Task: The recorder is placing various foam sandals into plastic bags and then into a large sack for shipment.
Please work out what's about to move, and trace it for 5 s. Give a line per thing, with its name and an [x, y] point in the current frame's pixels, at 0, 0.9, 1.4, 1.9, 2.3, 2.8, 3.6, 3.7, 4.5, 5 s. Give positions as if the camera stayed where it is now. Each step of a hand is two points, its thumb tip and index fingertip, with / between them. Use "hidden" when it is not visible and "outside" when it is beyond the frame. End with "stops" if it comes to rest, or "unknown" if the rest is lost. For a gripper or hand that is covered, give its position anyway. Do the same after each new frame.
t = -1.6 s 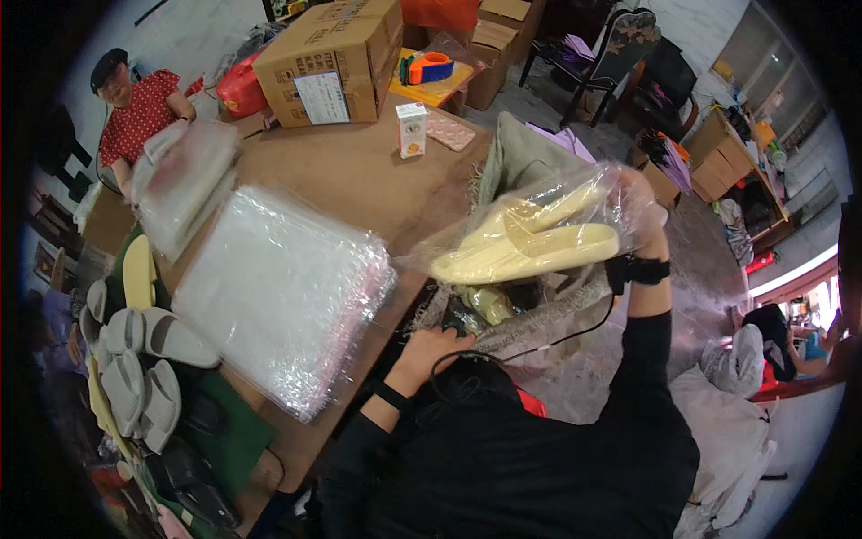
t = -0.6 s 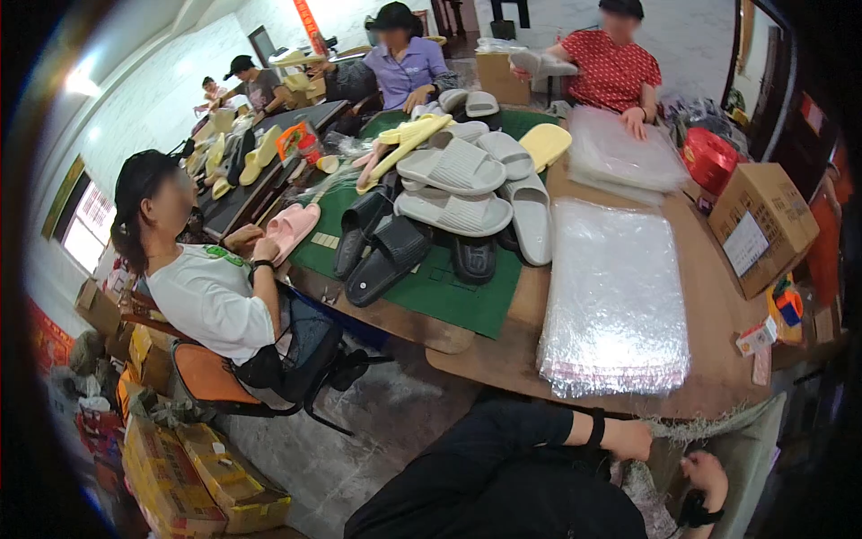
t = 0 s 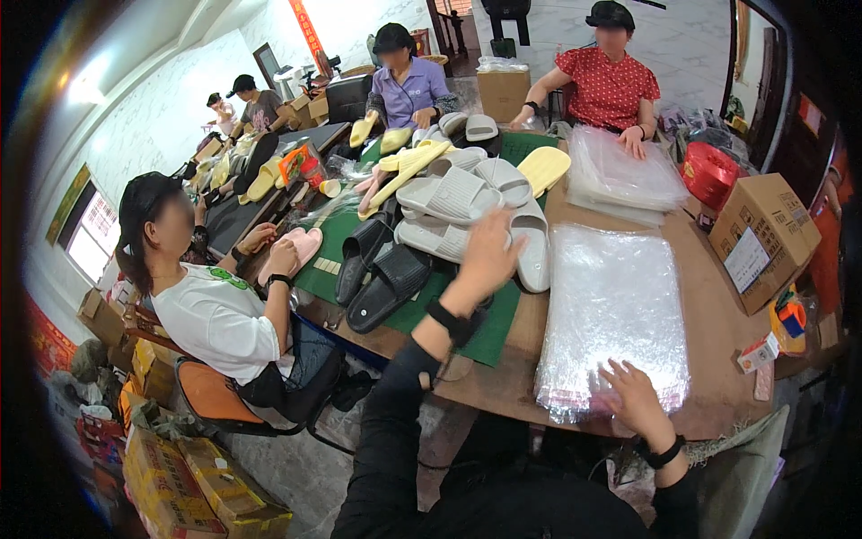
pair of light grey foam sandals: [447, 213] [571, 221] [616, 331] [619, 335] [610, 329] [635, 338] [644, 410] [626, 445] [640, 411] [650, 396]
clear plastic bag: hidden hidden hidden hidden hidden [614, 314] [614, 314] [614, 314] [622, 311] [631, 316]
left hand: [525, 240]/[511, 210] [598, 217]/[587, 199] [637, 372]/[641, 354] [575, 387]/[575, 376] [560, 401]/[578, 385] [566, 403]/[590, 390] [568, 379]/[588, 359] [566, 374]/[585, 358] [584, 363]/[593, 353] [610, 393]/[623, 388]
right hand: [604, 398]/[604, 371] [578, 408]/[585, 382] [588, 402]/[591, 394] [650, 351]/[653, 324] [627, 324]/[621, 306] [651, 338]/[646, 324] [663, 435]/[655, 413] [648, 466]/[637, 445] [633, 430]/[637, 424] [624, 415]/[636, 410]

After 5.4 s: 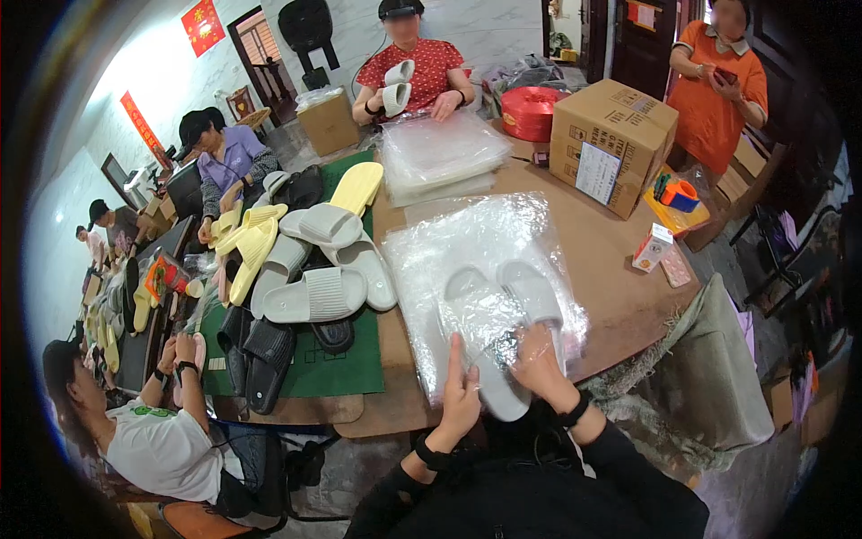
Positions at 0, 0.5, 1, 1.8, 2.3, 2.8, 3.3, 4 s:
pair of light grey foam sandals: [504, 327] [490, 291] [527, 307] [538, 281] [563, 228] stops
clear plastic bag: [496, 286] [490, 293] [533, 307] [541, 289] [569, 238] [573, 243] stops
left hand: [473, 368]/[454, 335] [476, 376]/[461, 342] [526, 392]/[531, 350] [481, 381]/[471, 358] [506, 390]/[501, 355] [470, 368]/[461, 342] [343, 335]/[305, 331] [260, 364]/[256, 360]
right hand: [504, 353]/[512, 337] [502, 363]/[498, 342] [549, 339]/[535, 346] [590, 302]/[590, 284] [608, 245]/[590, 251] [558, 302]/[586, 287] [508, 358]/[506, 326] [484, 404]/[463, 375]

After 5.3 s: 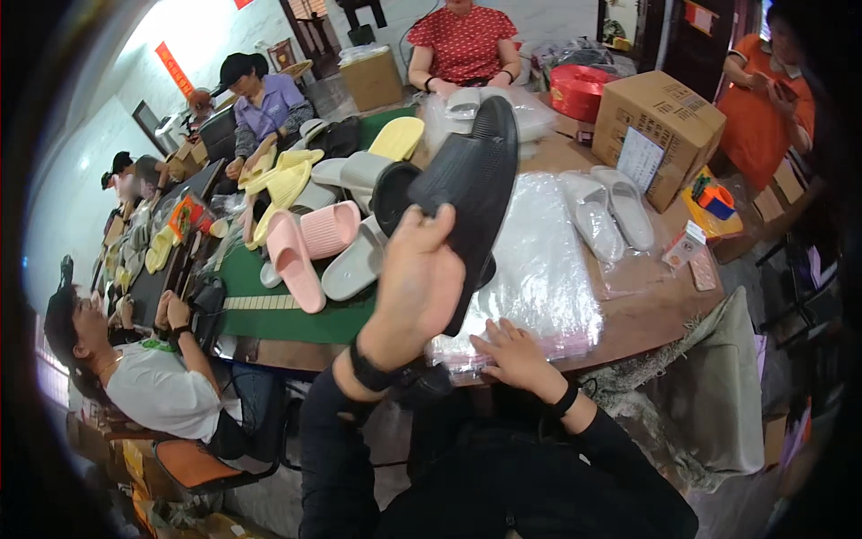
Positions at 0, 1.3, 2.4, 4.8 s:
pair of black foam sandals: [455, 202] [478, 222] [516, 287] [544, 312]
left hand: [444, 207]/[449, 185] [493, 346]/[502, 328] [506, 353]/[513, 332] unknown
right hand: [488, 368]/[475, 336] [472, 244]/[474, 224] [506, 308]/[504, 279] [550, 341]/[561, 315]

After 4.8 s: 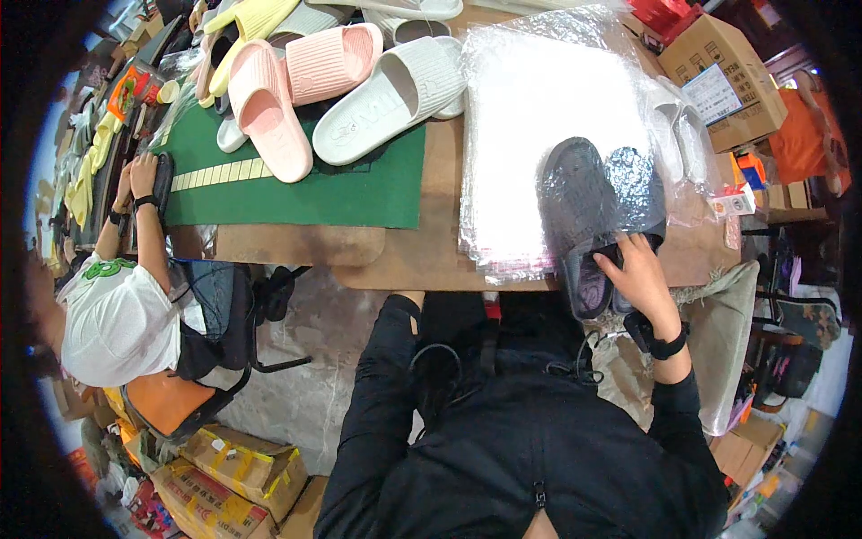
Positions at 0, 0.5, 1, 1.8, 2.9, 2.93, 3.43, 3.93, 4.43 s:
pair of black foam sandals: [601, 222] [601, 224] [591, 225] [587, 251] [587, 184] [586, 186] [560, 155] [549, 148] [547, 132]
clear plastic bag: [568, 151] [568, 151] [568, 151] [584, 149] [575, 161] [577, 164] [552, 160] [547, 160] [538, 150]
right hand: [603, 258]/[616, 230] [601, 258]/[615, 229] [593, 258]/[609, 235] [608, 263]/[606, 247] [593, 195]/[604, 171] [591, 197]/[604, 171] [551, 169]/[570, 132] [561, 250]/[570, 205] [585, 221]/[594, 217]

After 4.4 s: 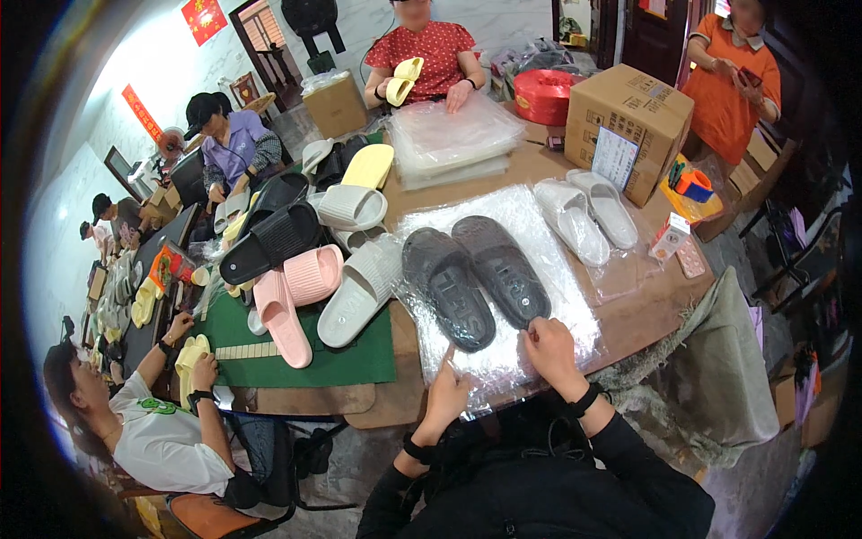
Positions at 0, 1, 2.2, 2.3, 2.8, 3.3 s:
pair of light grey foam sandals: [586, 216] [586, 216] [611, 227] [578, 205] [694, 350] [685, 430]
pair of black foam sandals: [474, 279] [504, 230] [559, 186] [569, 166] [728, 295] [705, 391]
clear plastic bag: [593, 230] [593, 230] [611, 235] [580, 210] [698, 356] [684, 434]
clear plastic bag: [478, 294] [493, 247] [549, 192] [556, 174] [724, 300] [705, 395]
left hand: [468, 378]/[449, 345] [508, 388]/[511, 358] [501, 396]/[505, 368] [501, 396]/[505, 367] [518, 389]/[526, 362] [550, 414]/[563, 394]
right hand: [527, 335]/[533, 329] [572, 277]/[557, 257] [579, 224]/[575, 210] [609, 201]/[611, 188] [796, 343]/[797, 335] [742, 394]/[745, 387]

